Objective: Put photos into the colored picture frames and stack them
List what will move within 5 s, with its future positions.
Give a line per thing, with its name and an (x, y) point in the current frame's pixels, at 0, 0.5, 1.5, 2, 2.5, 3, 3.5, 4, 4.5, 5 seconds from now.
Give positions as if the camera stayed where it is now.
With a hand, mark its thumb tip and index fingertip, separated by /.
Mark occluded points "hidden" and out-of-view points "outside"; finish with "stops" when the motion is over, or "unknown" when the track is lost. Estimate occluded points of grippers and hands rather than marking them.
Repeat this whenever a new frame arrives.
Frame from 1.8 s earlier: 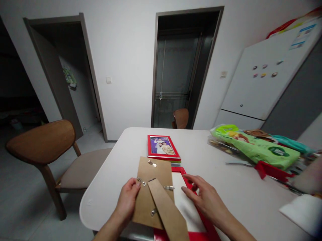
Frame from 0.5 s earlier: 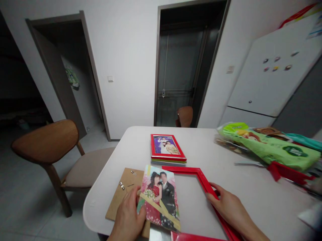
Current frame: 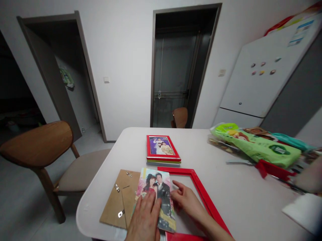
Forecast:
red picture frame: (190, 203) (190, 203) (190, 203) (190, 203) (190, 203) (190, 203) (185, 195) (185, 193) (183, 192) (183, 189)
brown backing board with stand: (122, 197) (122, 197) (122, 197) (117, 199) (125, 204) (184, 200) (182, 196) stops
photo of couple in red dress and dark suit: (156, 197) (174, 182) (183, 200) (186, 202) (186, 202) hidden hidden hidden hidden hidden
left hand: (151, 225)/(162, 200) (165, 199)/(158, 180) outside/(179, 214) (104, 203)/(101, 190) (117, 235)/(119, 210) (177, 227)/(178, 211) outside/(174, 221) outside/(173, 226) (172, 240)/(170, 223) (171, 238)/(170, 223)
right hand: (171, 188)/(170, 178) (183, 181)/(178, 174) (190, 188)/(189, 179) (121, 219)/(126, 202) (140, 230)/(132, 207) (205, 223)/(191, 201) (197, 194)/(192, 190) (195, 190)/(192, 192) stops

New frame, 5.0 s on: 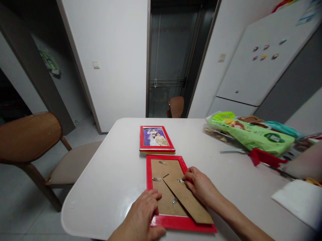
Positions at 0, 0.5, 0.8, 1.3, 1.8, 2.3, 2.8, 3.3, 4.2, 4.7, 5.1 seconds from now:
red picture frame: (174, 190) (172, 191) (173, 191) (170, 190) (170, 190) (170, 190) (169, 190) (171, 192) (176, 196) (179, 198) (179, 197)
brown backing board with stand: (172, 187) (171, 189) (172, 191) (167, 202) stops
left hand: (161, 233)/(160, 219) outside/(172, 199) outside/(186, 203) (165, 234)/(166, 221) (164, 235)/(163, 220) (164, 236)/(162, 220) (165, 237)/(162, 218) (173, 240)/(164, 212) (171, 218)/(168, 219) (175, 223)/(173, 226) (179, 227)/(172, 224)
right hand: (187, 180)/(182, 183) (189, 203)/(183, 186) (195, 210)/(182, 184) (173, 209)/(171, 215) (166, 195)/(161, 194) (155, 176)/(154, 181) (159, 161)/(160, 164) (169, 155)/(169, 158) (168, 161)/(167, 164) (168, 166)/(168, 170) (167, 163)/(168, 166)

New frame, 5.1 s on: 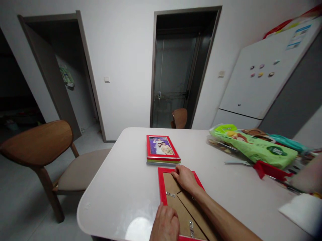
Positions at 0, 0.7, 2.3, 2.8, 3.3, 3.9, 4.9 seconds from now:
red picture frame: (186, 204) (231, 194) (229, 189) stops
brown backing board with stand: (184, 203) (244, 203) hidden hidden hidden hidden hidden
second red picture frame: (162, 147) (162, 147) (180, 196) (172, 207) (171, 206) (168, 204) (167, 199)
second brown backing board with stand: hidden hidden (179, 191) (172, 205) (168, 204) (168, 204) (165, 196)
left hand: (188, 232)/(181, 229) outside/(211, 196) (200, 239)/(199, 210) (157, 210)/(155, 189) (153, 207)/(151, 185) (151, 204)/(150, 184) (151, 195)/(149, 180)
right hand: (174, 171)/(175, 174) (217, 195)/(208, 192) (204, 172)/(196, 163) (193, 205)/(186, 190) (178, 193)/(175, 187) (165, 180)/(161, 175) (174, 201)/(166, 187)

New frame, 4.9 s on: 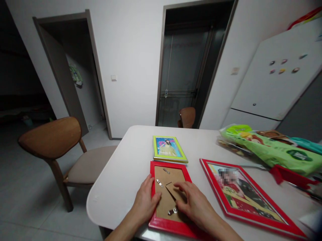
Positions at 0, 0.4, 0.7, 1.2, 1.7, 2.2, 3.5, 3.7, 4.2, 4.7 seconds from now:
second red picture frame: (175, 197) (177, 219) (176, 197) (180, 198) (182, 197) stops
second brown backing board with stand: (173, 194) (165, 187) (133, 188) (127, 183) (127, 183) (127, 183) (127, 183) (127, 183) (130, 187) (167, 194)
purple wedding photo with paper backing: hidden hidden (174, 195) (177, 190) (150, 188) (153, 189) (181, 194) (181, 194) stops
left hand: (158, 192)/(156, 177) (153, 176)/(150, 167) (125, 178)/(124, 172) (204, 232)/(195, 191) (133, 194)/(133, 179) (145, 215)/(148, 190) (176, 235)/(174, 205) (178, 238)/(177, 209) (120, 227)/(124, 202) (167, 231)/(164, 195)
right hand: (181, 199)/(173, 185) (177, 188)/(172, 178) (192, 190)/(190, 176) (194, 182)/(195, 169) (197, 185)/(198, 176) (177, 185)/(177, 175) (189, 180)/(184, 175) (189, 183)/(191, 181) (131, 218)/(131, 193) (188, 216)/(177, 198)

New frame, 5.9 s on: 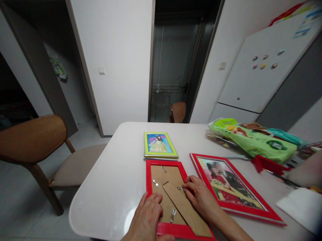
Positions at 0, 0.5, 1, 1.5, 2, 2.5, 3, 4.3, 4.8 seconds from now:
second red picture frame: (174, 197) (171, 195) (172, 196) (171, 196) (173, 192) (219, 178) (235, 181) (232, 183) (232, 183)
green picture frame: (160, 145) (160, 145) (160, 145) (160, 145) (160, 145) (160, 145) (160, 145) (167, 200) (163, 202)
light brown backing board with stand: hidden hidden hidden hidden hidden hidden hidden (169, 202) (159, 205)
left hand: outside/(165, 215) outside/(164, 221) outside/(165, 221) outside/(164, 219) (169, 226)/(158, 216) (246, 226)/(204, 173) (224, 205)/(220, 184) (149, 195)/(139, 172) (141, 200)/(137, 178)
right hand: (186, 186)/(182, 189) (179, 229)/(171, 228) (157, 186)/(156, 192) (163, 166)/(164, 169) (190, 163)/(184, 162) (224, 176)/(217, 168) (249, 177)/(244, 171) outside/(138, 224) (178, 195)/(171, 189)

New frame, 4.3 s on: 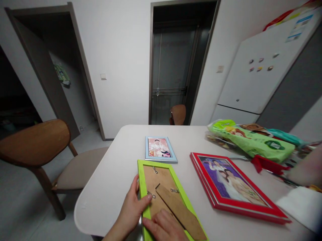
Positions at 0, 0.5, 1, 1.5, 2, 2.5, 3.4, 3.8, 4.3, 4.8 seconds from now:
green picture frame: (167, 199) (164, 202) (164, 200) (165, 197) (165, 197) (162, 192) (175, 212) (175, 212) (166, 196) (169, 195)
light brown backing board with stand: (166, 194) (159, 200) (157, 193) (157, 193) (157, 193) (157, 193) (144, 188) (114, 192) (106, 191) (106, 191)
beige printed paper insert: hidden hidden hidden hidden hidden hidden (172, 191) (164, 188) (165, 192) (164, 185)
left hand: (150, 193)/(140, 173) (143, 200)/(139, 179) (143, 200)/(139, 178) (144, 196)/(142, 178) (145, 195)/(142, 176) (145, 191)/(142, 173) (136, 177)/(138, 177) (106, 182)/(107, 178) (169, 229)/(165, 198) (177, 215)/(179, 189)
right hand: outside/(140, 222) (178, 195)/(172, 190) (176, 186)/(170, 185) (149, 189)/(148, 193) (156, 171)/(153, 171) (163, 212)/(161, 212) (170, 180)/(169, 170) (178, 186)/(173, 177) (180, 187)/(178, 171) (178, 180)/(172, 167)

